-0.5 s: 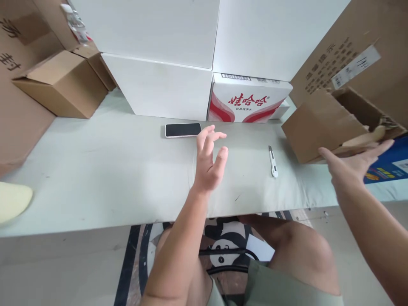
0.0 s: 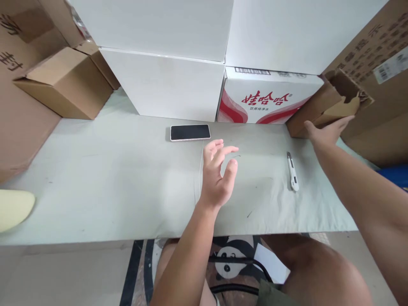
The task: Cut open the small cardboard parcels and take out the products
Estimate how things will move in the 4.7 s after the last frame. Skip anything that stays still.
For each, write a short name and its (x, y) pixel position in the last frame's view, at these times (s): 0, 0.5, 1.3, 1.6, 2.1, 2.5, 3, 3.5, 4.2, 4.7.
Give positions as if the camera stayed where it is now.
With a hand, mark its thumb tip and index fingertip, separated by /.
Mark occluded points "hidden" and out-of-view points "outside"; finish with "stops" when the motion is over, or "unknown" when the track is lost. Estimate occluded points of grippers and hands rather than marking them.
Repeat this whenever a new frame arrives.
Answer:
brown cardboard parcel with scalloped flaps: (328, 106) (318, 101) stops
long brown cardboard parcel: (66, 84) (66, 84) (66, 95) (75, 97) (177, 186) (251, 190) (274, 191) (278, 196) stops
white utility knife: (293, 172) (293, 172) (293, 172) (293, 172) (293, 172) (293, 172) (334, 182) outside outside (406, 252)
left hand: (235, 159)/(239, 153) (212, 163)/(221, 156) (90, 164)/(84, 175) (80, 170)/(79, 182) (87, 177)/(84, 169) (216, 157)/(211, 163) (246, 161)/(229, 176) (242, 167)/(224, 184) (241, 164)/(228, 181) (242, 164)/(228, 180)
right hand: (304, 118)/(349, 116) (262, 145)/(260, 134) (49, 111)/(46, 95) (54, 110)/(67, 100) (201, 191)/(192, 167) unknown

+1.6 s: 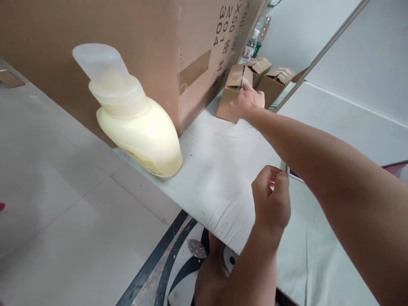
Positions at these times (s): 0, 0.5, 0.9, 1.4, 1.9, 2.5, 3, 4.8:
long brown cardboard parcel: (235, 94) (349, 240) outside outside outside outside outside outside
left hand: (283, 172)/(287, 184) (302, 187)/(293, 175) outside outside outside outside outside outside
right hand: (227, 99)/(232, 95) (381, 267)/(405, 241) unknown

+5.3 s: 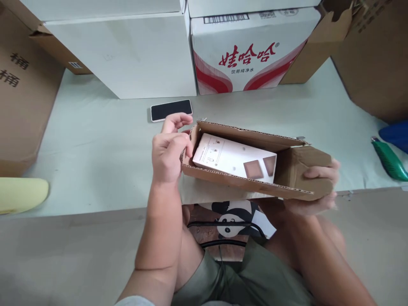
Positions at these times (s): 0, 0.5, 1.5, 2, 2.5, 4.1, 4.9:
long brown cardboard parcel: (255, 164) (254, 176) (241, 177) (242, 170) (235, 172) (244, 176) (237, 173)
white Su-per Meal product box: (235, 160) (228, 175) (243, 161) (254, 167) (231, 169) (248, 169) (237, 166)
left hand: (188, 138)/(190, 158) (199, 174)/(201, 166) (240, 159)/(213, 147) (259, 170)/(242, 133) (230, 174)/(208, 149) (261, 184)/(230, 164) (188, 156)/(180, 133)
right hand: (335, 196)/(298, 178) (318, 200)/(286, 181) (258, 209)/(282, 182) (244, 204)/(269, 183) (244, 205)/(266, 184) (248, 203)/(278, 184) (249, 201)/(278, 183)

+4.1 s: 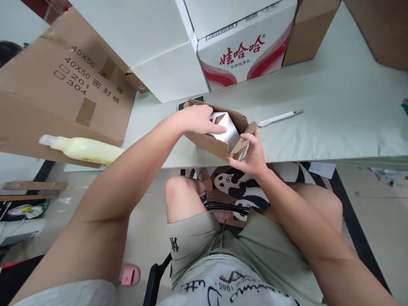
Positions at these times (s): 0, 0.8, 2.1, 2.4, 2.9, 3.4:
long brown cardboard parcel: (220, 134) (215, 132) (224, 130) (230, 122) (213, 108) (213, 108)
white Su-per Meal product box: (222, 129) (212, 125) (187, 73) (173, 93) (203, 166) (209, 171)
left hand: (223, 133)/(211, 127) (180, 117)/(181, 109) (132, 49)/(162, 45) (127, 115)/(173, 111) (213, 199)/(184, 185) (183, 192)/(180, 164)
right hand: (227, 157)/(238, 135) (228, 156)/(238, 134) (227, 149)/(243, 122) (223, 134)/(238, 110) (219, 179)/(210, 156) (219, 182)/(215, 158)

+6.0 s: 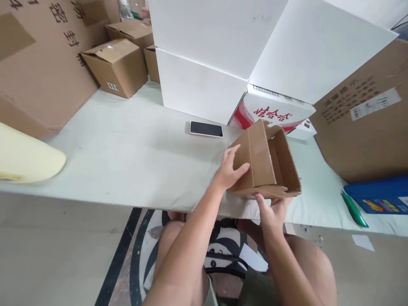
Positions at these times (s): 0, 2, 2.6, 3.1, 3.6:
long brown cardboard parcel: (265, 163) (308, 126) hidden hidden hidden
taped brown cardboard parcel with white mark: (118, 68) (118, 68) (118, 68) (132, 78) (175, 133)
left hand: (248, 164)/(240, 146) (264, 183)/(264, 186) (184, 158)/(177, 169) (164, 149)/(165, 164) (99, 165)/(97, 165)
right hand: (254, 192)/(279, 179) (262, 151)/(263, 148) (162, 121)/(162, 110) (102, 85)/(106, 69) (180, 142)/(178, 130)

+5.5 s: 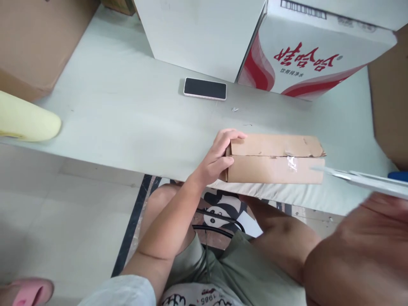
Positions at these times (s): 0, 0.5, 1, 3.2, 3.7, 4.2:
white utility knife: hidden (291, 160) (278, 176) (270, 178) (281, 179) hidden
left hand: (236, 160)/(246, 141) (237, 160)/(246, 144) (236, 163)/(245, 146) (233, 162)/(244, 146) (236, 164)/(244, 146) (233, 157)/(227, 145)

